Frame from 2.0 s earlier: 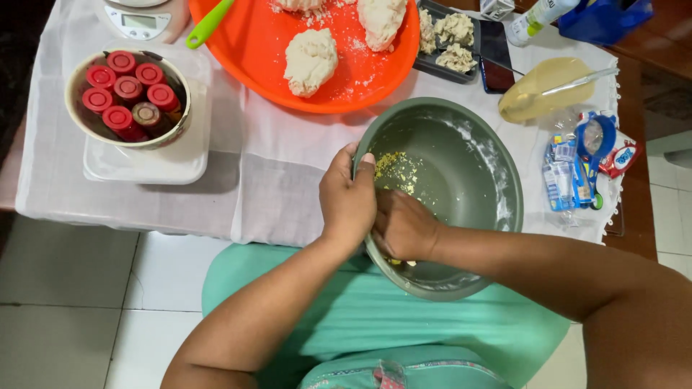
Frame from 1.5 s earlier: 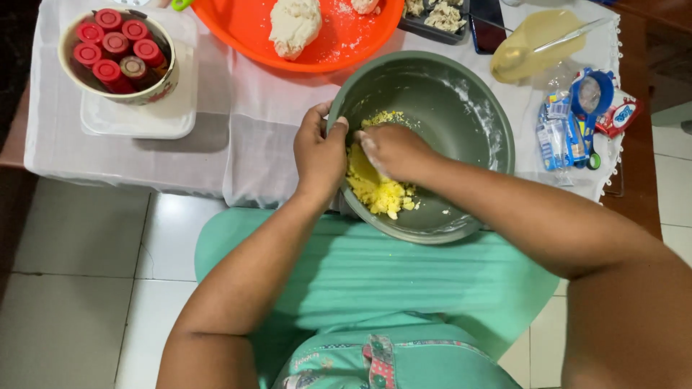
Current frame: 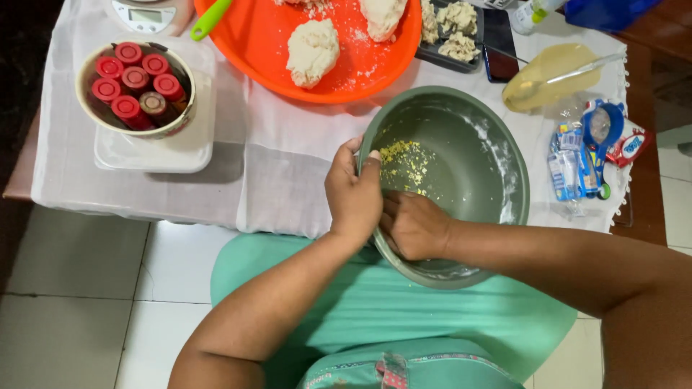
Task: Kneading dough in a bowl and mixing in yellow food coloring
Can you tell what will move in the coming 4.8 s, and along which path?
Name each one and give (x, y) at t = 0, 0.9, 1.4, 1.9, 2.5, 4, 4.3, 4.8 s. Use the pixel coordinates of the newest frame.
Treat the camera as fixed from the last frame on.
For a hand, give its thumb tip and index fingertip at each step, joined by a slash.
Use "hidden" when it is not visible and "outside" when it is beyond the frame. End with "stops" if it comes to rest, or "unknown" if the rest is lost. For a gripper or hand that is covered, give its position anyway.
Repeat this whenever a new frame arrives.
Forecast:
green mixing bowl: (443, 186) (501, 172) (493, 154) (482, 156) (465, 137) (465, 159) (466, 154) (456, 149)
yellow dough: hidden (429, 179) (421, 176) (411, 195) (408, 204) (401, 202) (400, 204) (398, 208)
left hand: (374, 151)/(368, 133) (414, 178)/(442, 135) (411, 185)/(406, 159) (405, 134)/(404, 121) (386, 130)/(380, 109) (375, 142)/(374, 118) (388, 136)/(386, 111) (380, 140)/(374, 116)
right hand: (375, 230)/(388, 225) (466, 131)/(459, 148) (452, 134)/(446, 144) (406, 188)/(413, 188) (377, 160)/(388, 170) (394, 173)/(393, 156) (386, 194)/(382, 172) (379, 143)/(382, 159)

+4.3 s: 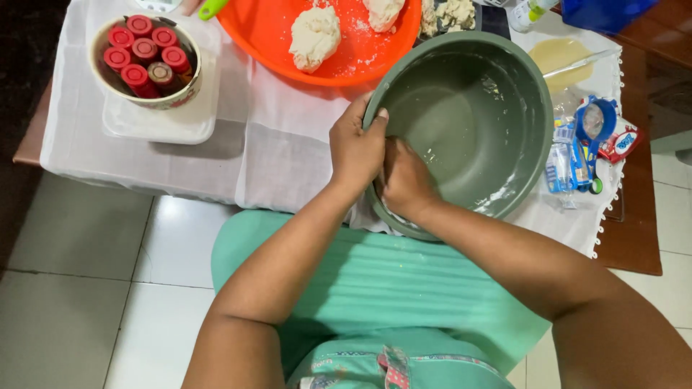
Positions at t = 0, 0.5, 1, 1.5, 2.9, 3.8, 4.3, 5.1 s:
green mixing bowl: (458, 133) (448, 127) (448, 129) (450, 133) (443, 142) (448, 136) (457, 148) (448, 147)
yellow dough: (394, 186) (393, 190) (400, 187) (407, 207) (404, 185) (394, 192) (387, 193) (407, 186)
left hand: (384, 114)/(383, 90) (376, 117)/(372, 95) (371, 122)/(373, 98) (373, 129)/(366, 101) (370, 125)/(364, 102) (377, 142)/(363, 114) (377, 122)/(374, 102) (372, 130)/(369, 108)
right hand: (381, 176)/(378, 154) (376, 125)/(379, 143) (394, 197)/(402, 192) (367, 165)/(387, 171) (391, 143)/(407, 154) (376, 141)/(385, 149) (393, 166)/(384, 168) (393, 131)/(405, 151)

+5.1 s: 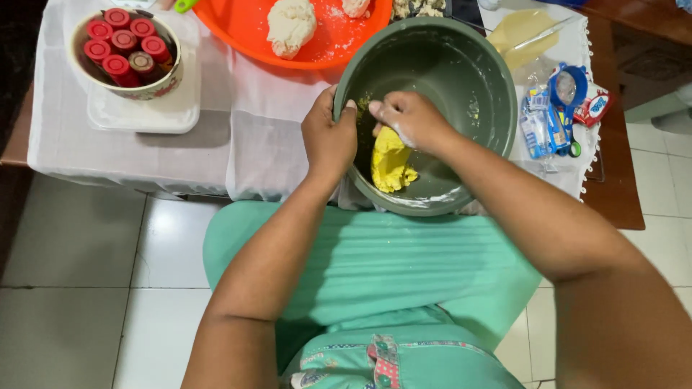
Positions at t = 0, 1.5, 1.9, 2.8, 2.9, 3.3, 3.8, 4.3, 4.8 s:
green mixing bowl: (425, 116) (423, 112) (443, 115) (421, 113) (418, 109) (414, 110) (423, 120) (420, 116) (427, 116)
yellow dough: (391, 161) (400, 146) (405, 146) (384, 160) (381, 162) (372, 167) (376, 176) (386, 182) (372, 161)
left hand: (350, 106)/(346, 86) (357, 95)/(340, 59) (378, 124)/(352, 97) (355, 103)/(347, 82) (355, 102)/(347, 83) (351, 97)/(340, 78) (359, 94)/(354, 71) (355, 98)/(347, 78) (357, 97)/(352, 71)
right hand: (372, 109)/(386, 128) (427, 123)/(424, 129) (420, 140)/(421, 139) (354, 150)/(347, 133) (350, 142)/(351, 135) (346, 102)/(350, 125) (373, 180)/(385, 180) (353, 161)/(372, 157) (361, 163)/(375, 161)

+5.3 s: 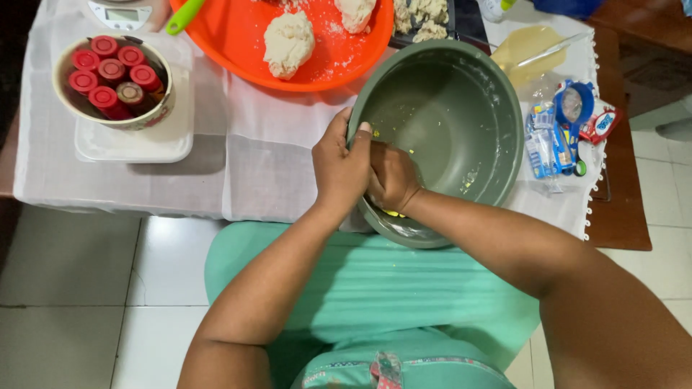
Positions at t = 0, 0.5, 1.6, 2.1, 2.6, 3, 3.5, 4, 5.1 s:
green mixing bowl: (436, 143) (433, 142) (434, 152) (429, 143) (427, 147) (431, 147) (433, 150) (463, 157) (461, 152)
yellow dough: (393, 210) (400, 203) (386, 194) (393, 211) (397, 197) (399, 203) (401, 211) (426, 214) (408, 211)
left hand: (366, 128)/(361, 105) (356, 125)/(355, 101) (355, 130)/(349, 106) (366, 129)/(361, 110) (349, 130)/(345, 108) (365, 139)/(358, 115) (362, 134)/(354, 108) (395, 135)/(390, 115) (394, 127)/(386, 138)
right hand: (356, 167)/(361, 171) (401, 200)/(390, 191) (377, 162)/(374, 154) (358, 162)/(363, 158) (375, 158)/(390, 159) (373, 205)/(377, 197) (362, 186)/(373, 182) (386, 193)/(404, 186) (382, 190)/(380, 169)

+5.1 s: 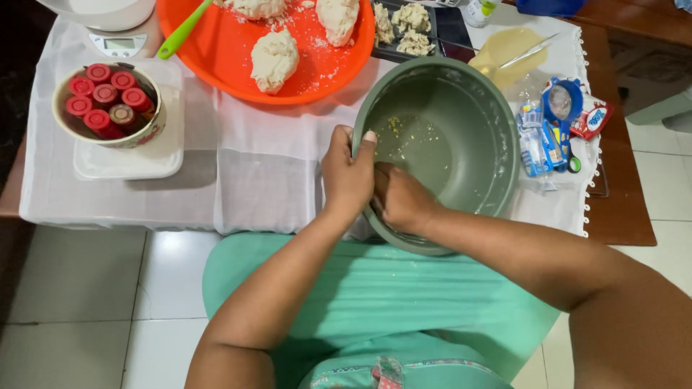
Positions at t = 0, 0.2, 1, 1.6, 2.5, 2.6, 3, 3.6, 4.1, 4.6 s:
green mixing bowl: (436, 155) (428, 150) (420, 151) (419, 153) (418, 152) (421, 155) (414, 152) (409, 151) (409, 143) (410, 146)
yellow dough: (394, 214) (389, 212) (386, 206) (387, 208) (392, 212) (393, 217) (388, 216) (386, 216) (416, 197) (416, 197)
left hand: (370, 135)/(363, 145) (364, 134)/(360, 141) (349, 136)/(350, 147) (347, 143)/(344, 147) (352, 153)/(347, 141) (351, 153)/(344, 141) (341, 147)/(337, 136) (341, 150)/(332, 131) (344, 144)/(329, 122) (359, 170)/(338, 168)
right hand: (367, 196)/(365, 176) (361, 175)/(364, 173) (382, 217)/(393, 211) (369, 180)/(375, 175) (350, 178)/(363, 183) (355, 172)/(361, 178) (386, 200)/(380, 197) (347, 194)/(369, 193) (410, 139)/(420, 149) (449, 146)/(450, 142)

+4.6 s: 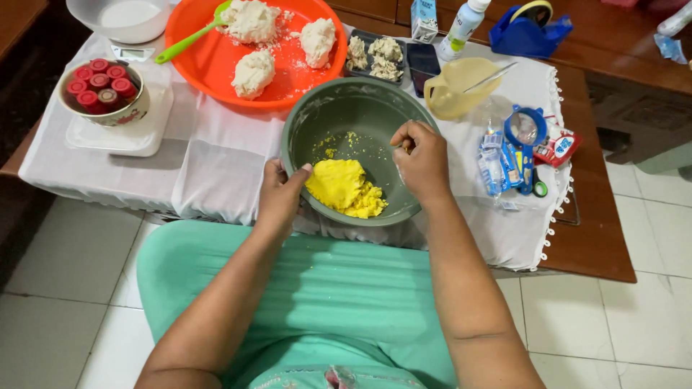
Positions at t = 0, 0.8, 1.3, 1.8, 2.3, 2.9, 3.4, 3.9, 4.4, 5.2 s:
yellow dough: (343, 187) (343, 187) (343, 187) (343, 187) (311, 170) (303, 173) (296, 176) (310, 192) (323, 207) (323, 207)
left hand: (307, 165)/(294, 164) (293, 154)/(278, 154) (303, 162)/(298, 154) (295, 147)/(291, 137) (294, 131)/(289, 148) (292, 132)/(290, 141) (283, 128)/(280, 138) (288, 130)/(287, 139) (297, 151)/(292, 137) (292, 150)/(288, 139)
right hand: (395, 152)/(393, 146) (382, 167)/(379, 153) (382, 167)/(377, 143) (370, 147)/(376, 155) (318, 168)/(332, 145) (295, 154)/(301, 159) (310, 121)/(308, 154) (309, 206)/(321, 201) (308, 175)/(323, 180) (304, 183)/(311, 177)

